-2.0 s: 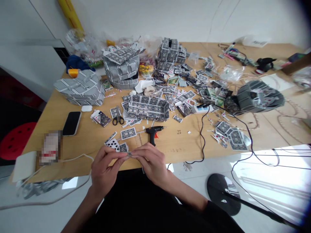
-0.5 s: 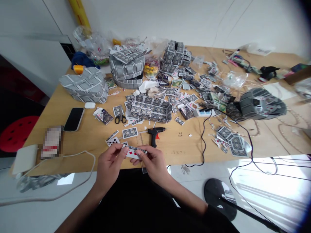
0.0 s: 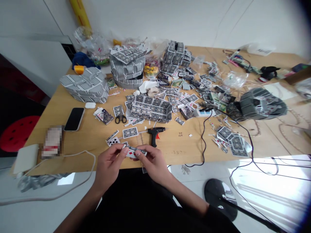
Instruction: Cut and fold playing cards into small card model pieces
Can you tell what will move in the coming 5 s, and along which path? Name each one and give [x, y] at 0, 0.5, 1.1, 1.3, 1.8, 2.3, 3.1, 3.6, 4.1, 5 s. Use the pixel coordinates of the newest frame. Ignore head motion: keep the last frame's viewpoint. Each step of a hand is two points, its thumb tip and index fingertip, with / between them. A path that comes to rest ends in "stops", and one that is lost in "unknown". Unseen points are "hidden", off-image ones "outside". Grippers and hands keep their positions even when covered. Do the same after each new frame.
ten of diamonds playing card: [132, 152] [132, 152] [133, 152] [133, 153] [132, 154] [132, 152] [135, 154] [134, 154] [134, 161] [134, 167]
left hand: [127, 149]/[128, 151] [127, 150]/[131, 149] [128, 150]/[133, 148] [130, 150]/[133, 149] [129, 150]/[132, 150] [127, 148]/[128, 149] [130, 153]/[134, 153] [129, 154]/[131, 155] [133, 158]/[132, 163] [132, 160]/[124, 166]

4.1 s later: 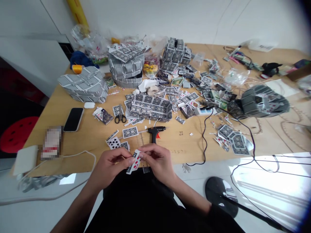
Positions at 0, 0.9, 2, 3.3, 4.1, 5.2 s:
ten of diamonds playing card: [135, 162] [134, 168] [140, 167] [140, 165] [140, 164] [139, 167]
left hand: [134, 158]/[133, 163] [132, 161]/[125, 167] [134, 158]/[132, 168] [134, 160]/[132, 168] [135, 159]/[133, 168] [132, 159]/[129, 173]
right hand: [138, 155]/[138, 151] [134, 156]/[132, 154] [136, 152]/[135, 151] [136, 150]/[135, 150] [137, 148]/[137, 149] [135, 154]/[137, 149]

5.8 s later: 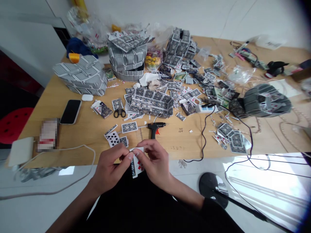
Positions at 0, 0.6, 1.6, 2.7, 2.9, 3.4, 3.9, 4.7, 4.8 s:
ten of diamonds playing card: [137, 163] [137, 167] [137, 153] [142, 154] [143, 153] [146, 150] [138, 146] [138, 152] [137, 153]
left hand: [129, 154]/[126, 165] [128, 156]/[122, 168] [130, 146]/[126, 157] [136, 154]/[130, 164] [137, 155]/[130, 164] [138, 155]/[134, 163] [123, 144]/[125, 146] [131, 150]/[133, 152] [131, 151]/[134, 153]
right hand: [135, 151]/[139, 147] [130, 155]/[137, 150] [133, 149]/[134, 154] [138, 142]/[143, 154] [139, 142]/[145, 154] [144, 137]/[148, 150] [143, 142]/[144, 148] [134, 153]/[134, 153] [135, 154]/[135, 155]

